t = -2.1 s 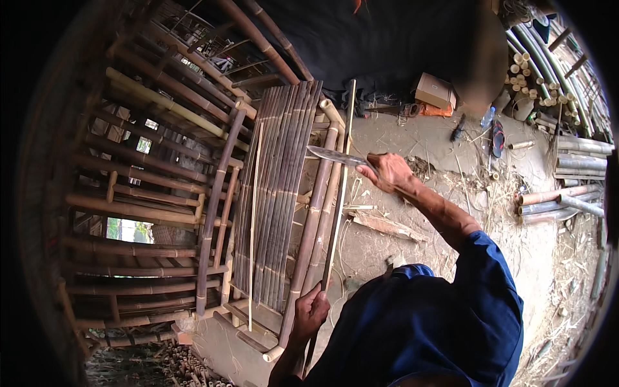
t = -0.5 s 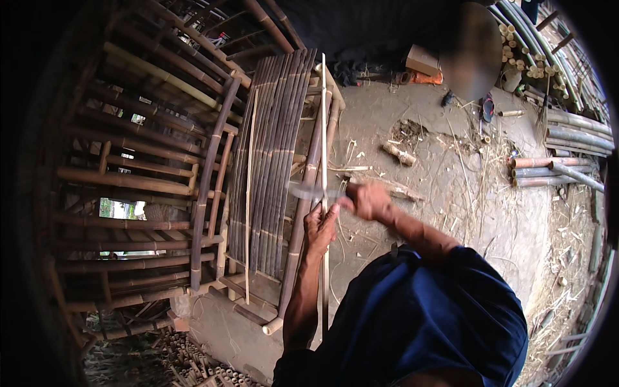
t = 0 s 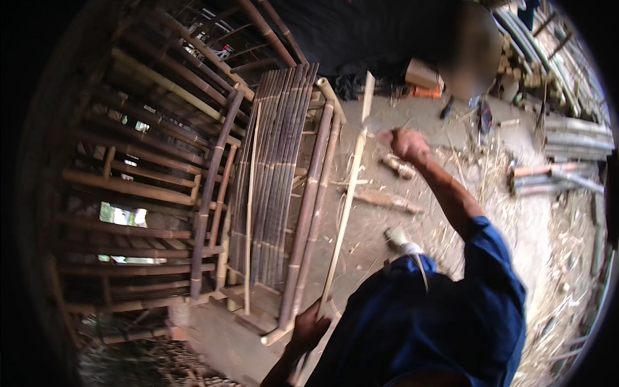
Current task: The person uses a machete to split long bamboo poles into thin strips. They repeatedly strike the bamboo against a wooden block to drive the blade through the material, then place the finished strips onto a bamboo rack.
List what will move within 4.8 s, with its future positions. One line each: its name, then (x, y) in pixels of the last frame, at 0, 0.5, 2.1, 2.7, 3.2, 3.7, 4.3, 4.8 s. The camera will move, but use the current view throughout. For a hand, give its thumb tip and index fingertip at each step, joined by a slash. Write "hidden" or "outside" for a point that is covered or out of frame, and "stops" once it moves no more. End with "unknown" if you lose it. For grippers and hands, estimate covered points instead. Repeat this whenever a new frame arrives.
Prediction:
machete with black handle: (381, 136) (410, 81) (390, 85) (361, 161) (313, 226) (308, 233) (330, 115) (318, 166)
long thin bamboo strip: (344, 218) (370, 200) (361, 213) (320, 213) (311, 207) (312, 207) (322, 209) (312, 183)
left hand: (329, 318)/(327, 298) (323, 344)/(320, 326) (326, 339)/(321, 315) (324, 251)/(325, 239) (323, 220)/(318, 210) (327, 222)/(326, 223) (335, 290)/(331, 269) (319, 224)/(326, 217)
right hand: (378, 161)/(388, 156) (422, 87)/(433, 95) (399, 97)/(408, 101) (359, 160)/(369, 163) (341, 236)/(348, 216) (329, 237)/(339, 220) (342, 122)/(367, 125) (334, 162)/(357, 153)

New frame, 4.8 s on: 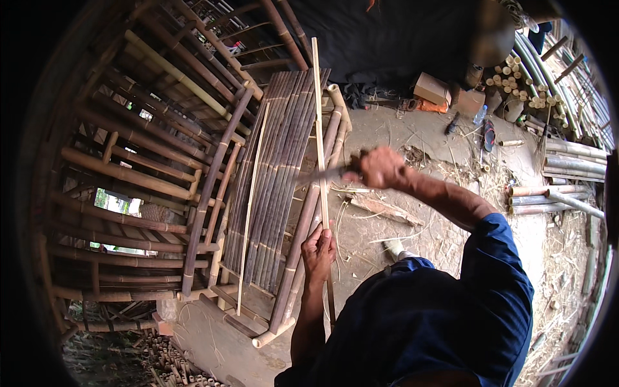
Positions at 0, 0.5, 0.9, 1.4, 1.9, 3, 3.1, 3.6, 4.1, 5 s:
machete with black handle: (331, 172) (337, 162) (338, 173) (408, 124) (349, 157) (409, 241) (426, 248) (442, 252) (408, 208) (360, 204)
long thin bamboo strip: (323, 189) (333, 217) (338, 222) (335, 230) (332, 247) (293, 245) (240, 260) (314, 229) (386, 187) (385, 188)
left hand: (327, 230)/(334, 224) (328, 275)/(324, 264) (329, 302)/(332, 295) (321, 309)/(321, 301) (320, 316)/(317, 307) (292, 265)/(295, 258) (252, 271)/(258, 257) (291, 227)/(310, 236) (368, 174)/(371, 191) (365, 193)/(371, 200)
right hand: (347, 170)/(369, 163) (353, 175)/(370, 161) (357, 171)/(374, 163) (394, 137)/(394, 143) (340, 182)/(347, 186) (402, 258)/(406, 266) (414, 258)/(419, 267) (438, 260)/(438, 260) (421, 231)/(421, 220) (391, 231)/(389, 214)

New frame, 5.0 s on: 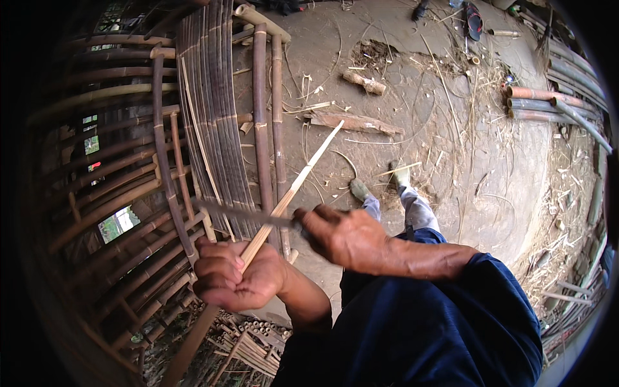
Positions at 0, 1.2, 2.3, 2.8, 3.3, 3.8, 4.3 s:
machete with black handle: (261, 218) (310, 170) (330, 139) (311, 159) (337, 133) (333, 144) (324, 87)
long thin bamboo strip: (256, 242) (266, 209) (303, 147) (307, 151) (309, 149) (283, 165) (216, 256)
left hand: (208, 305)/(232, 282) (186, 308)/(209, 299) (235, 186)/(258, 180) (240, 190)/(260, 182) (242, 190)/(260, 183) (219, 209)/(238, 207) (165, 317)/(176, 315)
right hand: (313, 239)/(307, 216) (332, 181)/(332, 174) (343, 152)/(344, 148) (337, 159)/(338, 153) (350, 138)/(352, 137) (347, 152)/(351, 148) (303, 139)/(317, 119)

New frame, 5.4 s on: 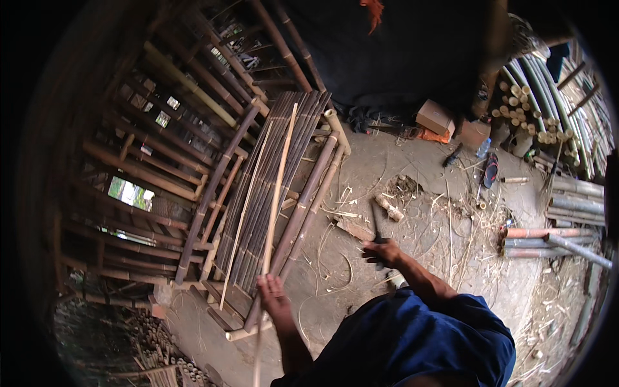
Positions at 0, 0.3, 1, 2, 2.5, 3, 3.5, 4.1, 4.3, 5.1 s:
machete with black handle: (376, 224) (331, 205) (291, 240) (469, 31) (295, 230) (397, 105) (351, 163) (381, 102) (354, 155) (327, 203)
long thin bamboo strip: (270, 237) (307, 251) (291, 225) (329, 192) (295, 216) (350, 224) (333, 216) (332, 229) (318, 237) (280, 256)
left hand: (259, 284)/(258, 276) (302, 288)/(307, 279) (300, 253)/(299, 238) (255, 362)/(259, 358) (307, 258)/(299, 238) (307, 331)/(303, 315) (323, 257)/(322, 245) (305, 303)/(302, 292) (295, 298)/(291, 285) (297, 231)/(290, 216)
right hand: (365, 244)/(365, 247) (310, 222)/(309, 226) (314, 255)/(323, 238) (473, 43)/(482, 65) (313, 237)/(332, 225) (383, 117)/(385, 133) (369, 169)/(392, 159) (395, 120)/(410, 128) (366, 164)/(387, 152) (326, 174)/(324, 186)

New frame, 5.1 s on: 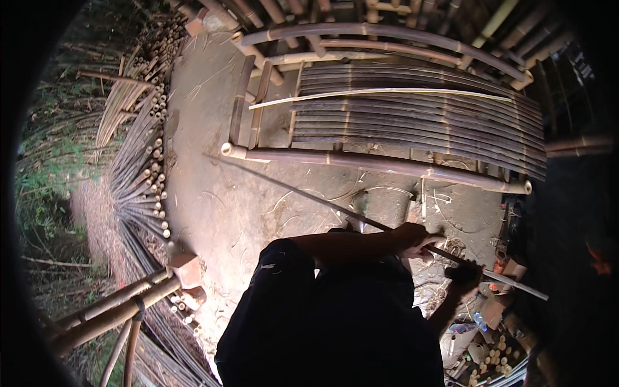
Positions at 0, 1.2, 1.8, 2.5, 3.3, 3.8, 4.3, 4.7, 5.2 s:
machete with black handle: (455, 269) (489, 225) (497, 212) (474, 190) (436, 181) (435, 177) (437, 183) (431, 202) (438, 216)
long thin bamboo strip: (387, 229) (400, 178) (392, 164) (431, 165) (431, 164) (425, 157) (423, 160) (403, 165) (380, 173)
left hand: (426, 259)/(441, 237) (374, 175)/(372, 172) (366, 165)/(363, 161) (392, 162)/(385, 160) (405, 159)/(390, 159) (387, 159)/(380, 145) (383, 163)/(376, 151) (373, 166)/(360, 150) (319, 153)/(307, 140)
right hand: (483, 269)/(472, 267) (503, 213)/(493, 212) (506, 198)/(505, 196) (471, 174)/(464, 179) (451, 167)/(441, 176) (454, 164)/(446, 173) (452, 170)/(447, 177) (444, 201)/(445, 207) (435, 224)/(444, 220)

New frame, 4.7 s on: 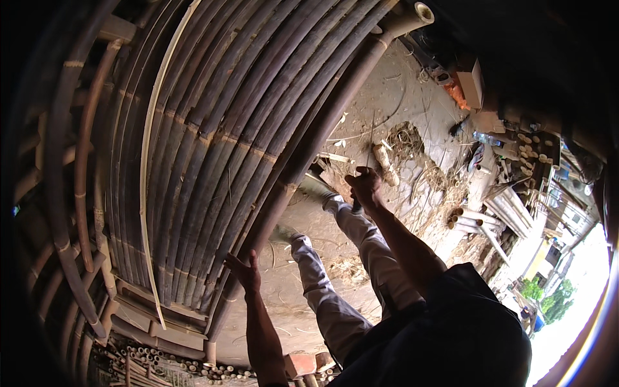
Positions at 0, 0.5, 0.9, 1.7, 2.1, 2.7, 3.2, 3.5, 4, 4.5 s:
machete with black handle: (334, 181) (351, 187) (285, 223) (253, 266) (197, 333) (187, 329) (183, 313) (181, 322) (179, 337) (179, 337)
long thin bamboo strip: (263, 195) (264, 221) (251, 235) (234, 267) (230, 279) (216, 304) (214, 301) (217, 307) stops
left hand: (253, 253)/(227, 252) (223, 299)/(207, 304) (229, 293)/(213, 298) (248, 290)/(218, 292) (247, 285)/(219, 286) (222, 313)/(217, 322) (193, 314)/(190, 320) (196, 317)/(195, 319) stops
right hand: (346, 176)/(355, 169) (370, 209)/(373, 193) (317, 226)/(311, 216) (294, 263)/(275, 250) (223, 308)/(201, 304) (199, 305)/(183, 301) (194, 290)/(177, 290) (186, 324)/(175, 311) (176, 320)/(173, 314) (177, 317)/(175, 312)

